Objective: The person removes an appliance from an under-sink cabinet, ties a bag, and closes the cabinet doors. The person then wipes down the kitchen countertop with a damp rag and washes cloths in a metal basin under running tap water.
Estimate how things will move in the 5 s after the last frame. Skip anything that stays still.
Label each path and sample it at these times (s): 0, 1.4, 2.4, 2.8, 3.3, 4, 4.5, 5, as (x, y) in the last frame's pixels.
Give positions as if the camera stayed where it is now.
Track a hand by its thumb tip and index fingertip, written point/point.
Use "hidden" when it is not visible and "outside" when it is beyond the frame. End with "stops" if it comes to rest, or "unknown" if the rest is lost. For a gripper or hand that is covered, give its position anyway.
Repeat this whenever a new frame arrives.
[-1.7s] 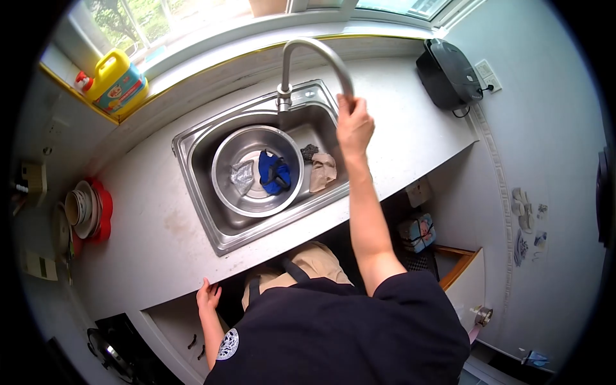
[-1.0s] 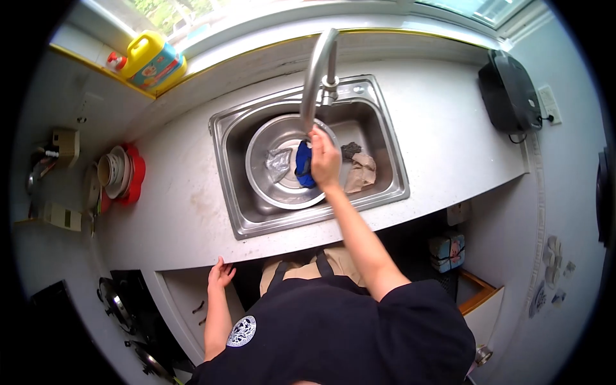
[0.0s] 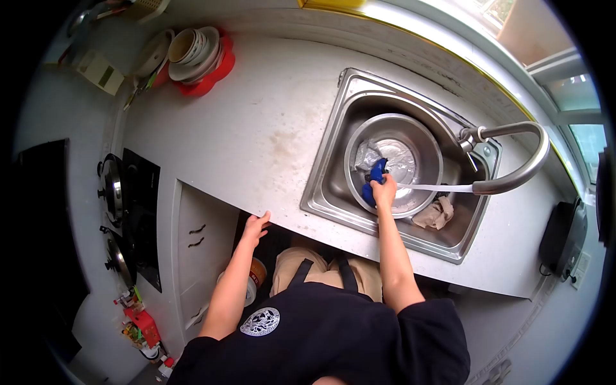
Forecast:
blue and gray cloth: (374, 179) (392, 183) (392, 211) (416, 254) (301, 227) (237, 176) (210, 182) (244, 106)
left hand: (271, 215)/(268, 216) (413, 200)/(415, 200) (408, 246)/(406, 242) (392, 260)/(407, 248) (226, 213)/(231, 205) (244, 185)/(244, 172) (219, 179)/(204, 166) (252, 95)/(237, 72)
right hand: (374, 182)/(384, 176) (418, 191)/(411, 186) (390, 202)/(383, 204) (442, 247)/(440, 241) (297, 224)/(325, 221) (257, 186)/(257, 169) (227, 209)/(229, 190) (240, 135)/(256, 113)

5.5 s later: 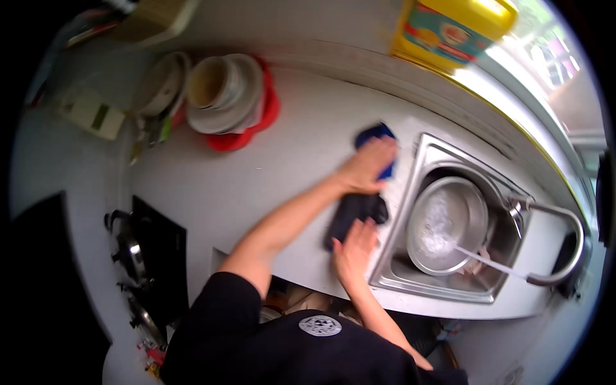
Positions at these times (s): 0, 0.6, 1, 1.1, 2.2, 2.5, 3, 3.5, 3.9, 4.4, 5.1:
blue and gray cloth: (364, 193) (398, 144) (444, 130) (463, 143) (448, 229) (451, 231) (434, 227) (449, 229) (443, 209) (470, 234) (452, 241)
left hand: (382, 183)/(395, 149) (394, 144)/(397, 115) (441, 132)/(444, 124) (458, 144)/(458, 132) (443, 250)/(451, 235) (437, 238)/(449, 226) (425, 207)/(431, 221) (443, 220)/(434, 212) (434, 222)/(439, 206) (451, 242)/(457, 218) (436, 242)/(447, 236)
right hand: (335, 241)/(360, 221) (372, 175)/(409, 156) (440, 152)/(451, 136) (464, 161)/(471, 145) (498, 237)/(498, 238) (509, 228)/(504, 228) (434, 238)/(441, 232) (462, 223)/(465, 222) (446, 220)/(455, 207) (482, 248)/(485, 244) (459, 256)/(459, 251)

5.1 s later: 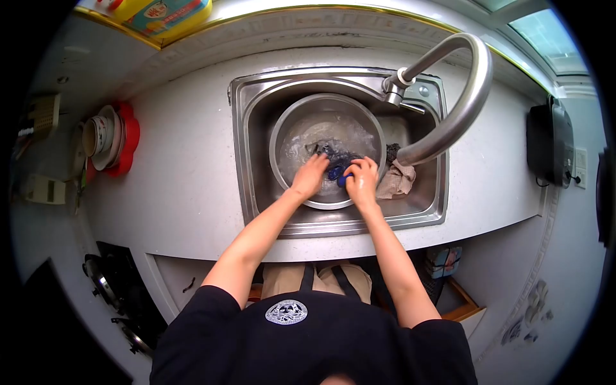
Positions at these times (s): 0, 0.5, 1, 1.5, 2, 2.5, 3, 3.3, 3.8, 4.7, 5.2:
blue and gray cloth: (336, 165) (329, 160) (319, 173) (324, 183) (325, 179) (337, 173) (334, 179) (332, 168) (346, 177) (360, 200) (458, 198)
left hand: (319, 174)/(330, 163) (313, 156)/(315, 151) (300, 177)/(310, 167) (321, 170)/(328, 173) (311, 154)/(332, 166) (333, 172)/(337, 170) (326, 158)/(338, 166) (330, 155)/(336, 154) (351, 204)/(343, 198) (366, 238)/(365, 231) (460, 203)/(456, 195)
right hand: (351, 178)/(348, 172) (338, 163)/(337, 148) (332, 180)/(336, 164) (327, 190)/(333, 181) (328, 165)/(332, 160) (350, 173)/(355, 170) (333, 164)/(335, 159) (344, 164)/(344, 162) (328, 161)/(320, 163) (340, 175)/(335, 181) (471, 202)/(480, 182)

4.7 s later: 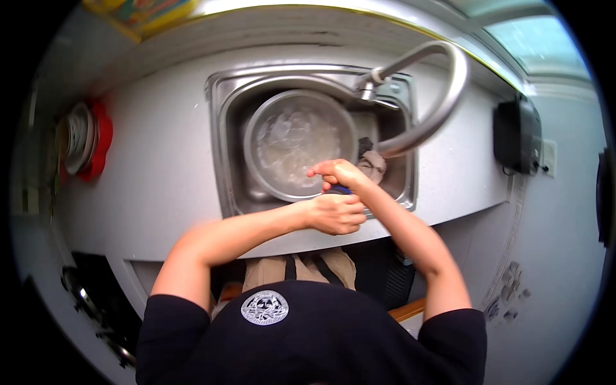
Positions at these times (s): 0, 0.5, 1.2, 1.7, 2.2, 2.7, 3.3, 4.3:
blue and gray cloth: (339, 191) (430, 186) (456, 133) (480, 188) (476, 105) (426, 113) (386, 224) (205, 248)
left hand: (348, 225)/(346, 220) (432, 190)/(428, 183) (416, 196)/(420, 167) (427, 191)/(411, 158) (426, 189)/(407, 157) (423, 187)/(405, 158) (260, 306)/(251, 300) (229, 250)/(200, 247)
right hand: (319, 167)/(314, 174) (441, 190)/(449, 172) (450, 131)/(459, 121) (477, 184)/(487, 180) (471, 98)/(483, 98) (428, 116)/(423, 106) (373, 236)/(381, 224) (234, 258)/(218, 244)

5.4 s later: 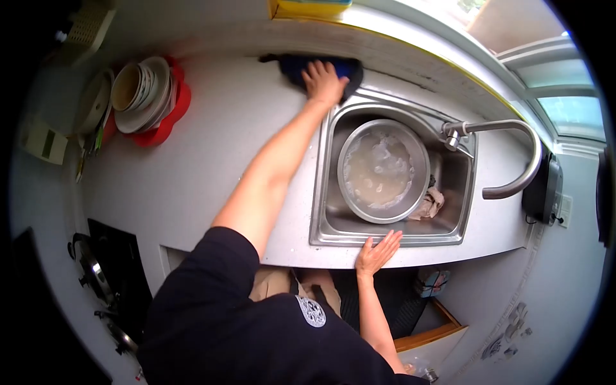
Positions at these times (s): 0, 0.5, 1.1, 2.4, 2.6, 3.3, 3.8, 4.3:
blue and gray cloth: (320, 73) (265, 78) (241, 249) (340, 75) (385, 85) (469, 114) (476, 120) (488, 157)
left hand: (347, 82)/(332, 67) (262, 89)/(269, 70) (253, 264)/(237, 250) (358, 79)/(331, 63) (398, 94)/(383, 79) (470, 116)/(465, 101) (404, 124)/(402, 124) (288, 245)/(277, 236)
right hand: (370, 238)/(394, 231) (370, 240)/(389, 231) (370, 237)/(385, 229) (371, 239)/(383, 229) (370, 240)/(382, 229) (493, 155)/(496, 145) (471, 122)/(475, 114) (482, 166)/(486, 152)

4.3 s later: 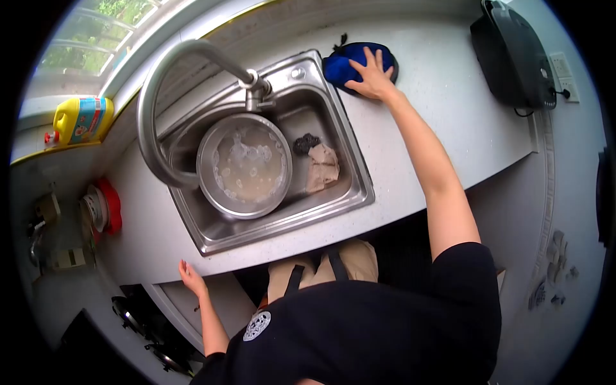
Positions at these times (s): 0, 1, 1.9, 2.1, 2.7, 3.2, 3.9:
blue and gray cloth: (359, 66) (217, 243) (185, 231) (172, 206) (202, 107) (237, 94) (151, 159)
left hand: (187, 263)/(181, 259) (185, 266)/(181, 260) (173, 247)/(164, 243) stops
right hand: (353, 84)/(353, 62) (204, 239)/(208, 230) (193, 246)/(180, 229) (176, 217)/(167, 200) (192, 108)/(214, 108) (226, 87)/(245, 82) (160, 173)/(155, 170)

